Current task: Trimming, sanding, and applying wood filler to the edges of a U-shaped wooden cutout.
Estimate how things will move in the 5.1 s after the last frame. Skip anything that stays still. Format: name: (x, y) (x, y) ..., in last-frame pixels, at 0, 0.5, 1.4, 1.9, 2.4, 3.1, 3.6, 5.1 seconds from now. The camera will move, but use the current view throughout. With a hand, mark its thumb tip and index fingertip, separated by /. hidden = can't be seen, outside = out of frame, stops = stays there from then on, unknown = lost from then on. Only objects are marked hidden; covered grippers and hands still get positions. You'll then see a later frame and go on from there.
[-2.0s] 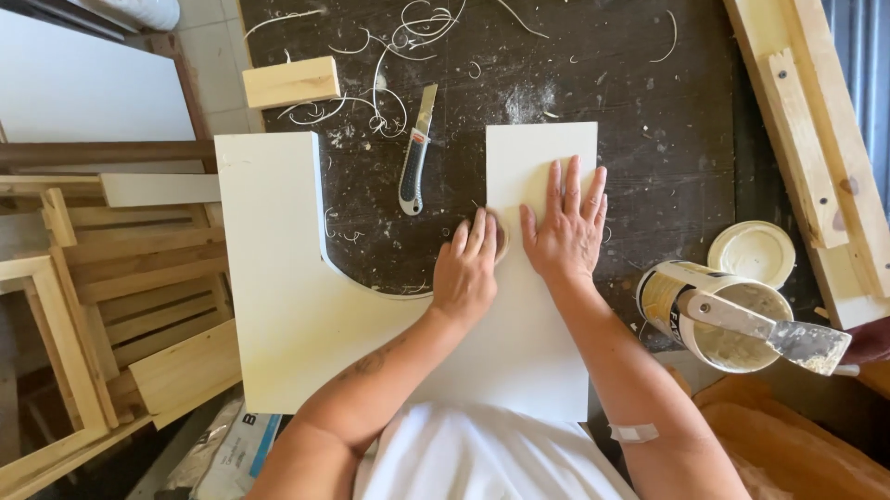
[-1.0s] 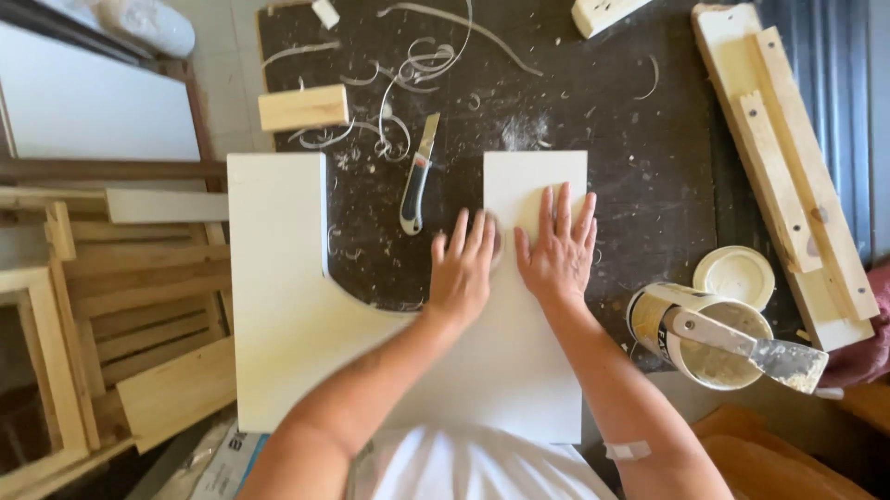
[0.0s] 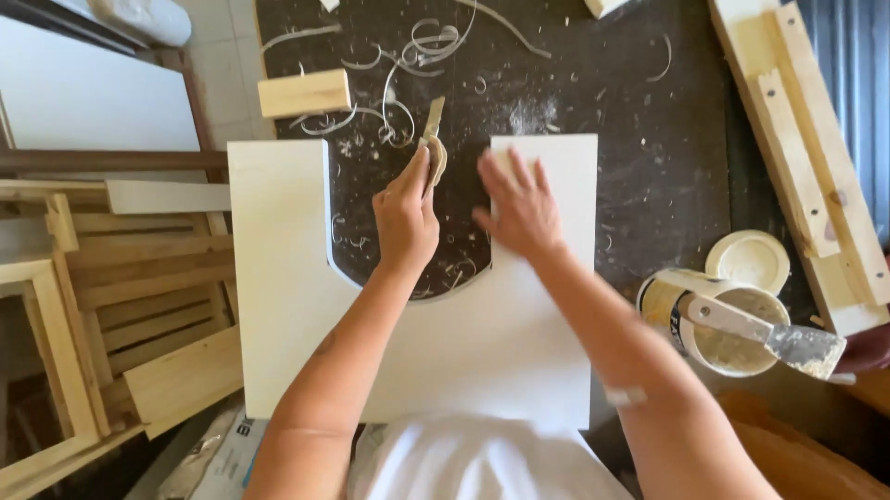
folded round sandpaper disc: (435, 161) (493, 272) (501, 197) (366, 136) stops
small wooden block: (305, 93) (305, 93) (305, 93) (300, 95) (386, 134) (482, 254) (482, 248) (418, 118)
left hand: (425, 187)/(424, 150) (481, 291)/(491, 255) (492, 218)/(497, 177) (356, 101)/(336, 65) (392, 158)/(384, 114) (490, 259)/(483, 229) (489, 238)/(485, 216) (447, 113)/(422, 81)
right hand: (474, 214)/(476, 161) (519, 224)/(555, 180) (520, 226)/(557, 185) (488, 246)/(519, 193) (527, 204)/(556, 167) (531, 163)/(559, 128) (531, 162)/(559, 129) (478, 243)/(481, 196)

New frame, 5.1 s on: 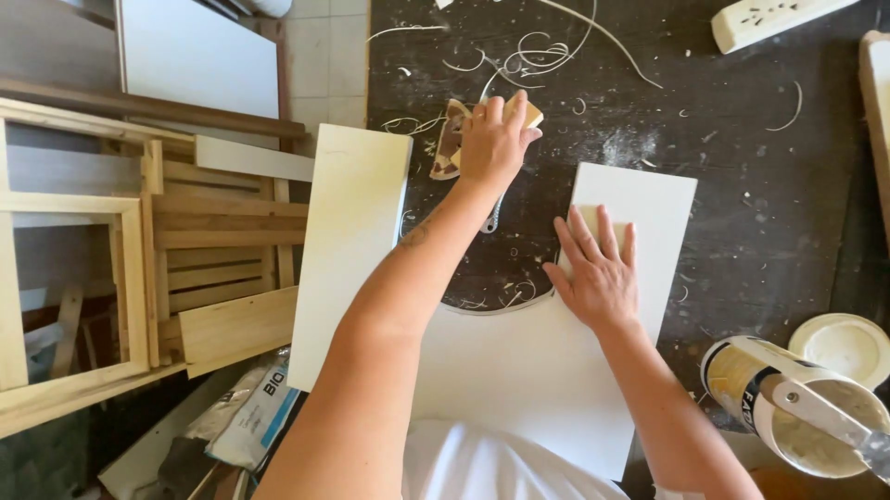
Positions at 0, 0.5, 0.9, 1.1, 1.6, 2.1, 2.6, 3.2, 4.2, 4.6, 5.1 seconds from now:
putty knife: (859, 437) (859, 437) (859, 437) (859, 437) (859, 437) (859, 437) (860, 433) (763, 420) (756, 446) (513, 375) (493, 299)
left hand: (538, 128)/(520, 92) (402, 191)/(380, 153) (398, 271)/(402, 242) (426, 326)/(424, 283) (436, 366)/(445, 320) (447, 354)/(438, 349) (817, 451)/(885, 456) (777, 462)/(746, 441) (791, 486)/(766, 481) (522, 402)/(520, 386) (484, 317)/(501, 302)
right hand: (546, 266)/(558, 219) (537, 275)/(550, 233) (531, 296)/(542, 256) (508, 342)/(524, 293) (466, 366)/(487, 312) (557, 396)/(586, 386) (734, 455)/(776, 456) (773, 448)/(878, 418) (774, 451)/(883, 420) (653, 443)/(664, 433) (596, 326)/(613, 293)

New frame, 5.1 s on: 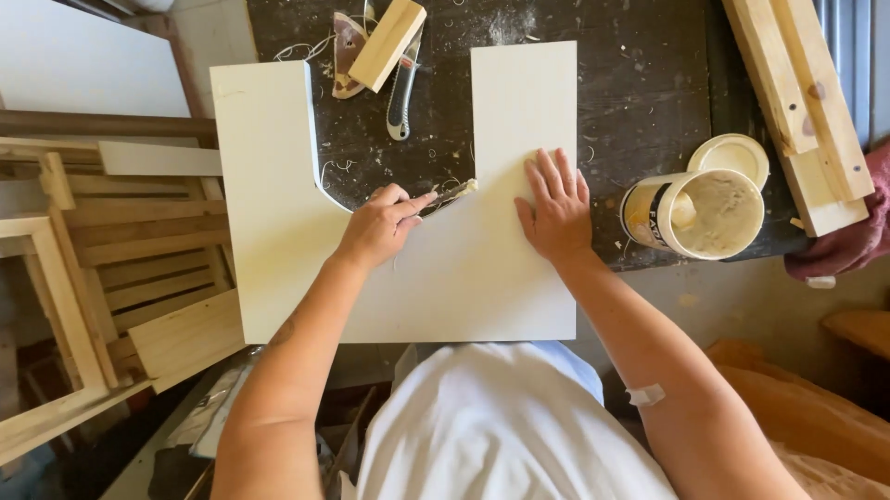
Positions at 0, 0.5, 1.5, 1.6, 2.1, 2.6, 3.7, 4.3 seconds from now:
putty knife: (424, 206) (418, 204) (422, 194) (414, 194) (421, 191) (428, 180) (293, 213) (300, 227)
left hand: (416, 219)/(429, 201) (407, 213)/(421, 204) (408, 206)/(422, 196) (401, 203)/(415, 195) (408, 198)/(426, 190) (418, 189)/(437, 180) (286, 240)/(286, 213) (302, 247)/(302, 221)

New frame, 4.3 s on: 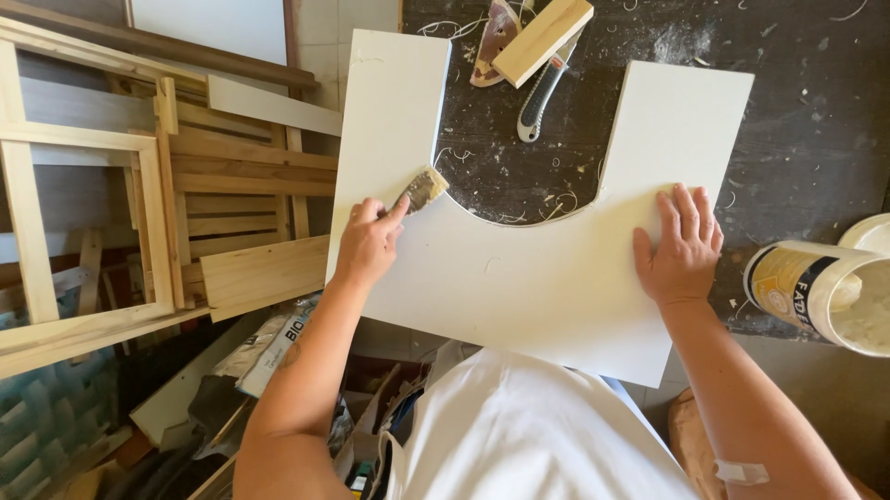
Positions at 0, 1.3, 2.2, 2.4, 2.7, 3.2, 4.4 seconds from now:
putty knife: (400, 207) (400, 179) (391, 201) (391, 192) (389, 195) (392, 201) (378, 174)
left hand: (399, 228)/(407, 203) (381, 193)/(397, 182) (382, 215)/(398, 199) (381, 209)/(396, 190) (381, 210)/(397, 192) (384, 216)/(397, 198) (367, 179)/(378, 177)

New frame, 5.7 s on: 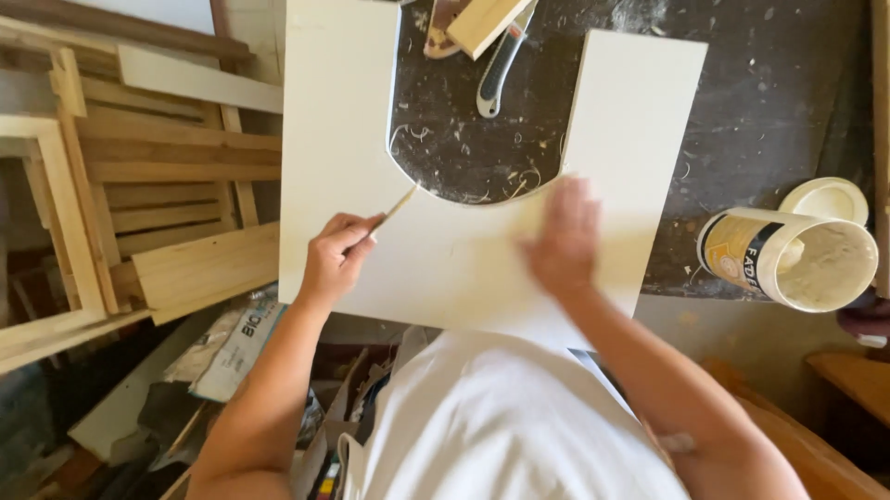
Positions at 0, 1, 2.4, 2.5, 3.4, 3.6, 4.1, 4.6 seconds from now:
putty knife: (384, 218) (419, 213) (449, 172) (449, 172) (492, 197) (530, 238) (536, 258) (536, 258)
left hand: (377, 237)/(383, 225) (410, 218)/(421, 209) (449, 173)/(465, 180) (450, 171)/(464, 180) (481, 211)/(500, 194) (522, 255)/(540, 233) (500, 197)/(485, 204) (711, 236)/(725, 204)
right hand: (521, 236)/(555, 187) (575, 223)/(574, 219) (579, 220)/(579, 213) (579, 220)/(579, 214) (579, 222)/(578, 216) (613, 231)/(611, 229) (634, 255)/(647, 234) (631, 255)/(647, 237)

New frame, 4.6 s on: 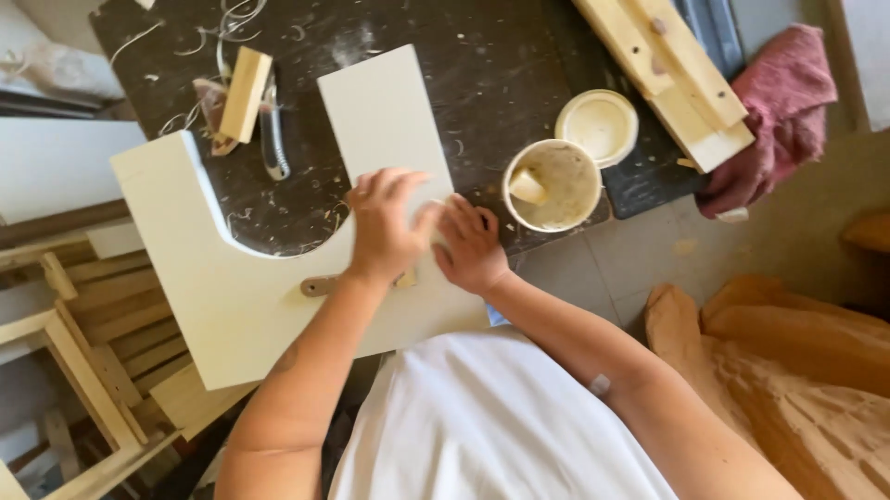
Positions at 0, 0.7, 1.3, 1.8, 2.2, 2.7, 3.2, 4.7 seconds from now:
left hand: (436, 209)/(428, 179) (593, 254)/(550, 217) (375, 258)/(353, 192) (352, 280)/(332, 230) (348, 283)/(330, 232) (356, 270)/(339, 226) (349, 270)/(332, 232) (345, 282)/(327, 241)
right hand: (435, 243)/(438, 222) (474, 232)/(477, 210) (439, 247)/(432, 219) stops

